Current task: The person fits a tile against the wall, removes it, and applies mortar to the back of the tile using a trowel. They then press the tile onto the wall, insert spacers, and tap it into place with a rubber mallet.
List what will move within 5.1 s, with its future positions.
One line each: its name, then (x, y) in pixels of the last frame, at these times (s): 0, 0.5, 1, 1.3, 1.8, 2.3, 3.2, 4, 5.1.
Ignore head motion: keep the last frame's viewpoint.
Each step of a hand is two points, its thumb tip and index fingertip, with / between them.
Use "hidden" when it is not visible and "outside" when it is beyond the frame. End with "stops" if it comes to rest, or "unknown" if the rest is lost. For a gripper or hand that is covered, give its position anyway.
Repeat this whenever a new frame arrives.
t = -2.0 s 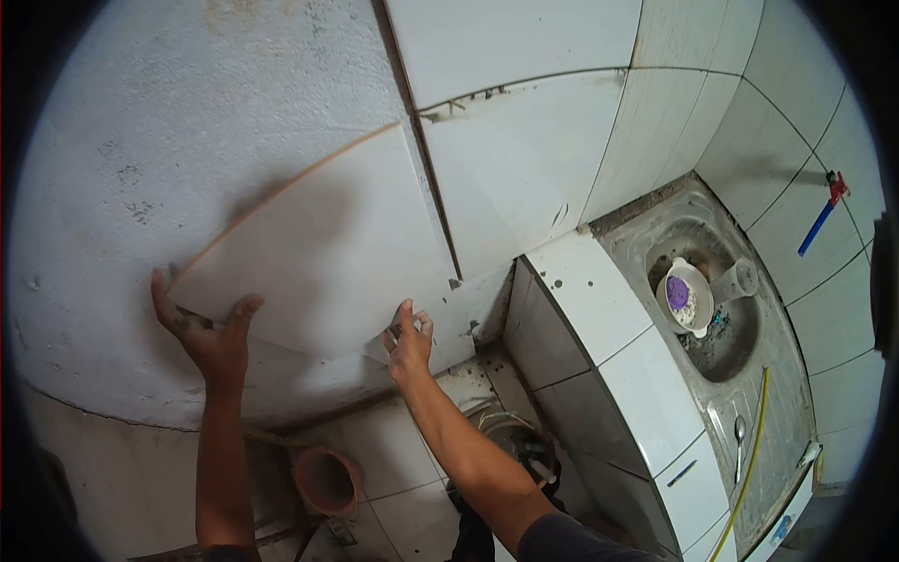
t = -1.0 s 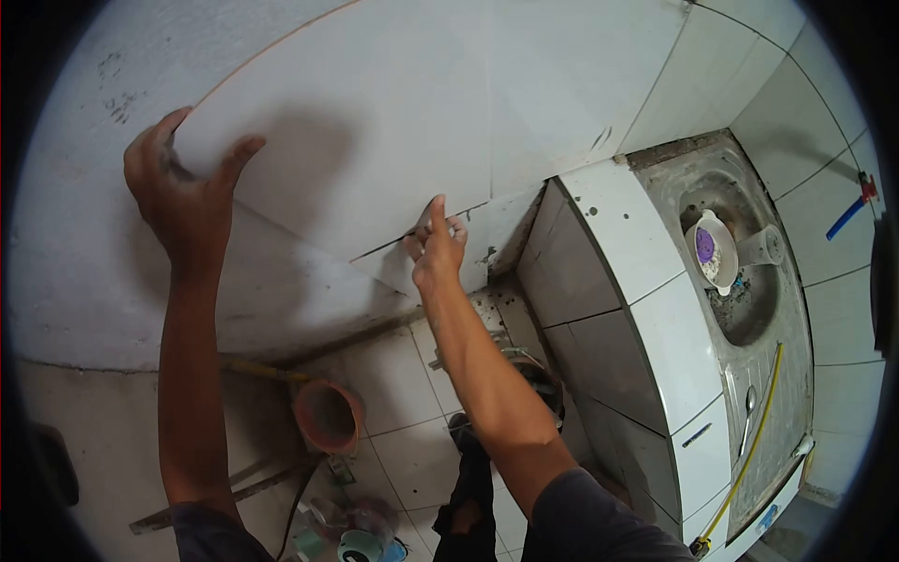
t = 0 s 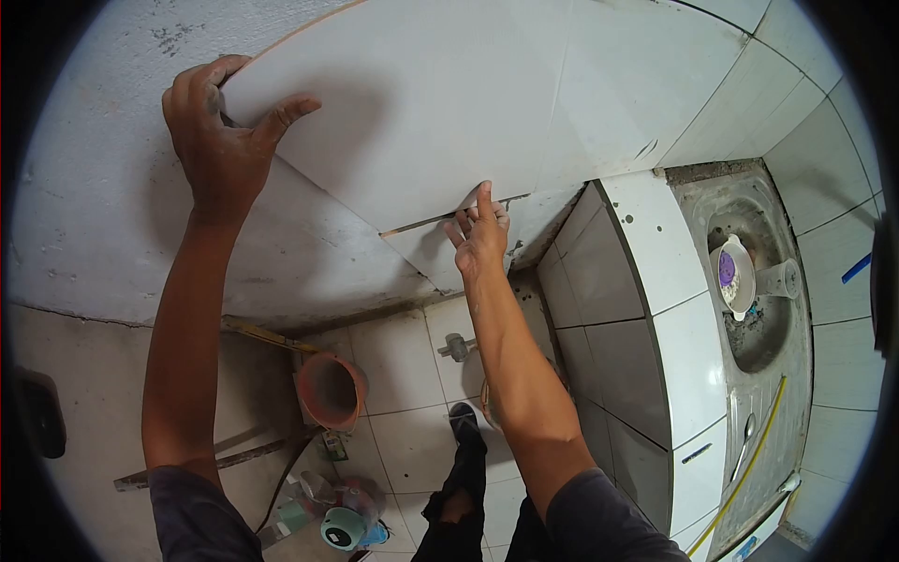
white ceramic tile with ribbed tan back: (405, 101) (399, 101) (403, 101) (416, 98) (421, 99) (425, 92) (423, 83) (414, 92) (423, 167)
left hand: (308, 100)/(247, 58) (304, 96)/(244, 60) (305, 95)/(247, 62) (298, 85)/(248, 59) (302, 84)/(250, 55) (292, 79)/(245, 56) (290, 80)/(238, 53) (290, 84)/(240, 55) (314, 93)/(251, 68)
right hand: (485, 182)/(489, 202) (484, 183)/(487, 204) (482, 185)/(488, 205) (483, 185)/(489, 207) (480, 187)/(489, 208) (478, 186)/(494, 205) (476, 185)/(493, 205) (468, 196)/(492, 205) (489, 219)/(493, 206)

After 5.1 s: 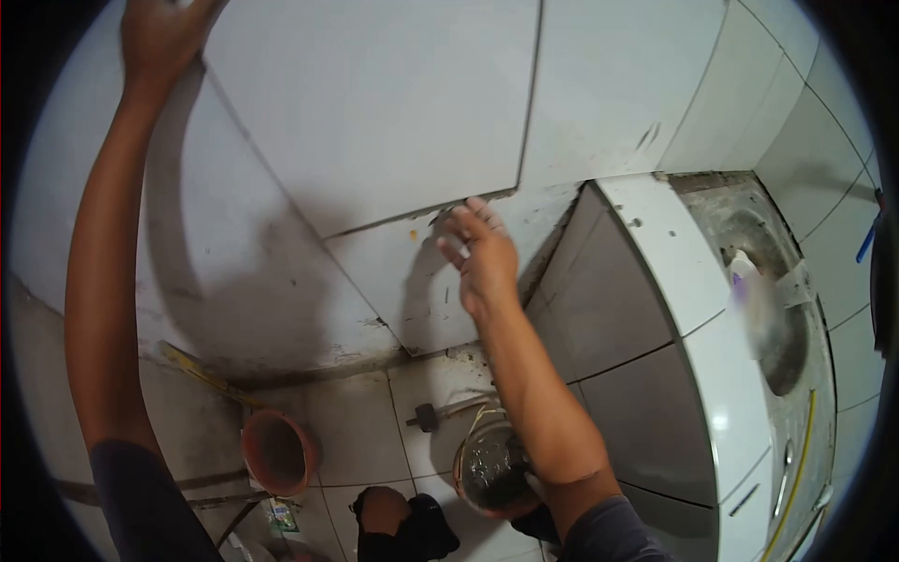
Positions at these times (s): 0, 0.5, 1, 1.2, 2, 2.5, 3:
white ceramic tile with ribbed tan back: (372, 91) (377, 126) (382, 158) (384, 101) (373, 82) (372, 82) (366, 101)

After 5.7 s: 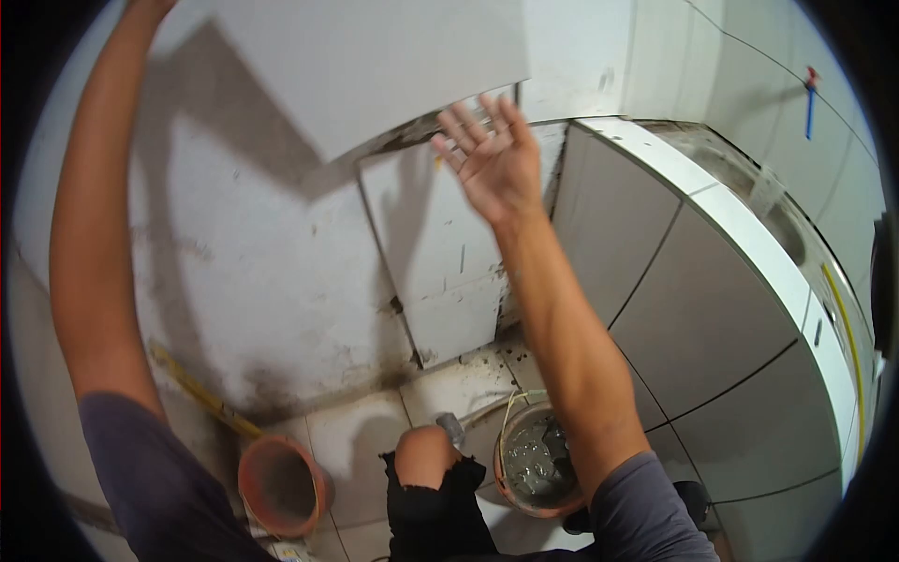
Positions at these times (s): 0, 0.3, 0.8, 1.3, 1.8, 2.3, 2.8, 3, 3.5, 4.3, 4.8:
white ceramic tile with ribbed tan back: (365, 56) (320, 63) (331, 260) (345, 336) (363, 356) (359, 349) (367, 345) (368, 346) (367, 346) (353, 371) (353, 376)
right hand: (502, 103)/(480, 100) (455, 244)/(435, 223) (437, 339)/(417, 336) (421, 361)/(403, 369) (413, 379)/(404, 387) (407, 370)/(397, 382) (410, 361)/(399, 371) (412, 361)/(401, 372) (407, 359)/(398, 369) (417, 378)/(426, 379) (365, 377)/(393, 359)

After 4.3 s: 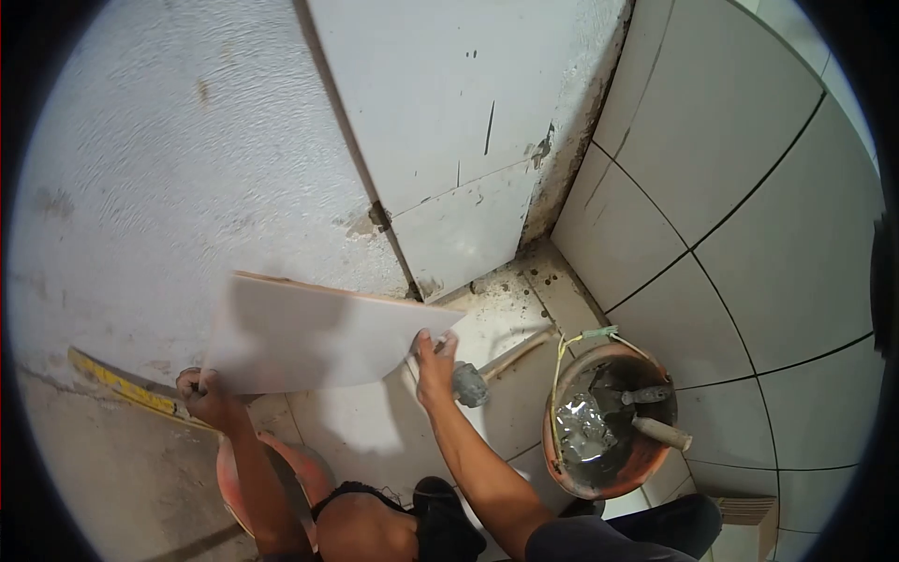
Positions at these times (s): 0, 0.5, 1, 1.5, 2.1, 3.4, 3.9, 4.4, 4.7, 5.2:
white ceramic tile with ribbed tan back: (323, 334) (317, 357) (343, 370) (314, 330) (328, 309) (343, 301) stops
left hand: (206, 369)/(205, 381) (252, 421)/(257, 411) (266, 411)/(249, 393) (243, 379)/(234, 365) (265, 353)/(258, 341) (282, 337)/(281, 329) (273, 333)/(280, 326) (275, 333)/(280, 326) (276, 331)/(281, 321) (276, 325)/(285, 320)
right hand: (422, 330)/(435, 328) (317, 424)/(386, 368) (268, 428)/(251, 396) (384, 368)/(419, 339) (393, 348)/(394, 361) (389, 321)/(391, 336) (389, 310)/(387, 328) (389, 305)/(386, 322) stops

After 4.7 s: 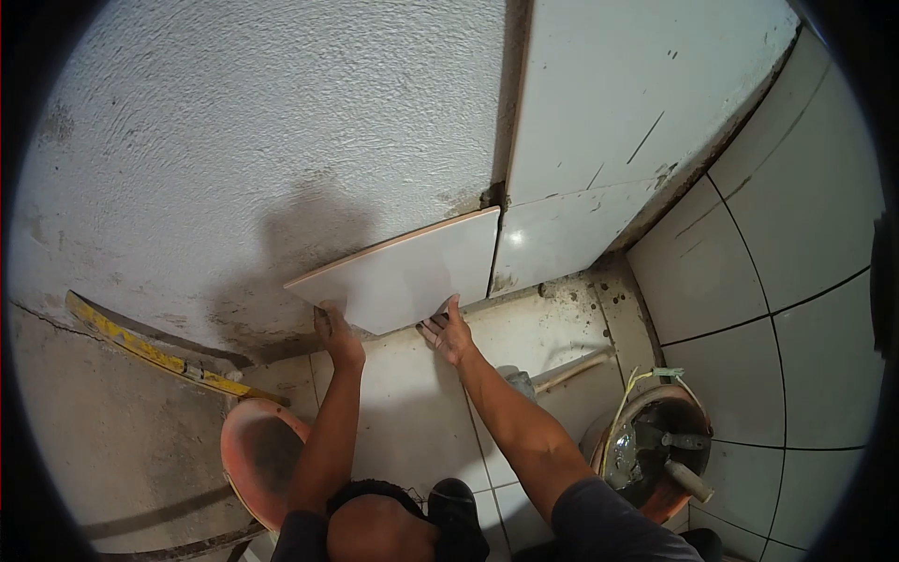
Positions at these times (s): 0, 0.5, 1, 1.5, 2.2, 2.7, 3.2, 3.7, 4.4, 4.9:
white ceramic tile with ribbed tan back: (407, 274) (406, 275) (409, 275) (411, 276) (411, 275) (400, 331) (431, 501) (642, 519) (587, 447) (516, 439)
left hand: (323, 304)/(328, 291) (326, 298)/(335, 292) (329, 296)/(336, 290) (326, 295)/(338, 290) (328, 295)/(331, 288) (293, 340)/(299, 323) (287, 431)/(304, 417) outside (432, 521)/(460, 465) (405, 491)/(430, 464)
right hand: (455, 294)/(438, 306) (457, 294)/(437, 304) (458, 294)/(437, 304) (458, 294)/(438, 306) (455, 294)/(442, 305) (501, 362)/(457, 361) (557, 494)/(517, 473) (688, 537)/(687, 489) (675, 469)/(679, 461) (694, 447)/(693, 445)

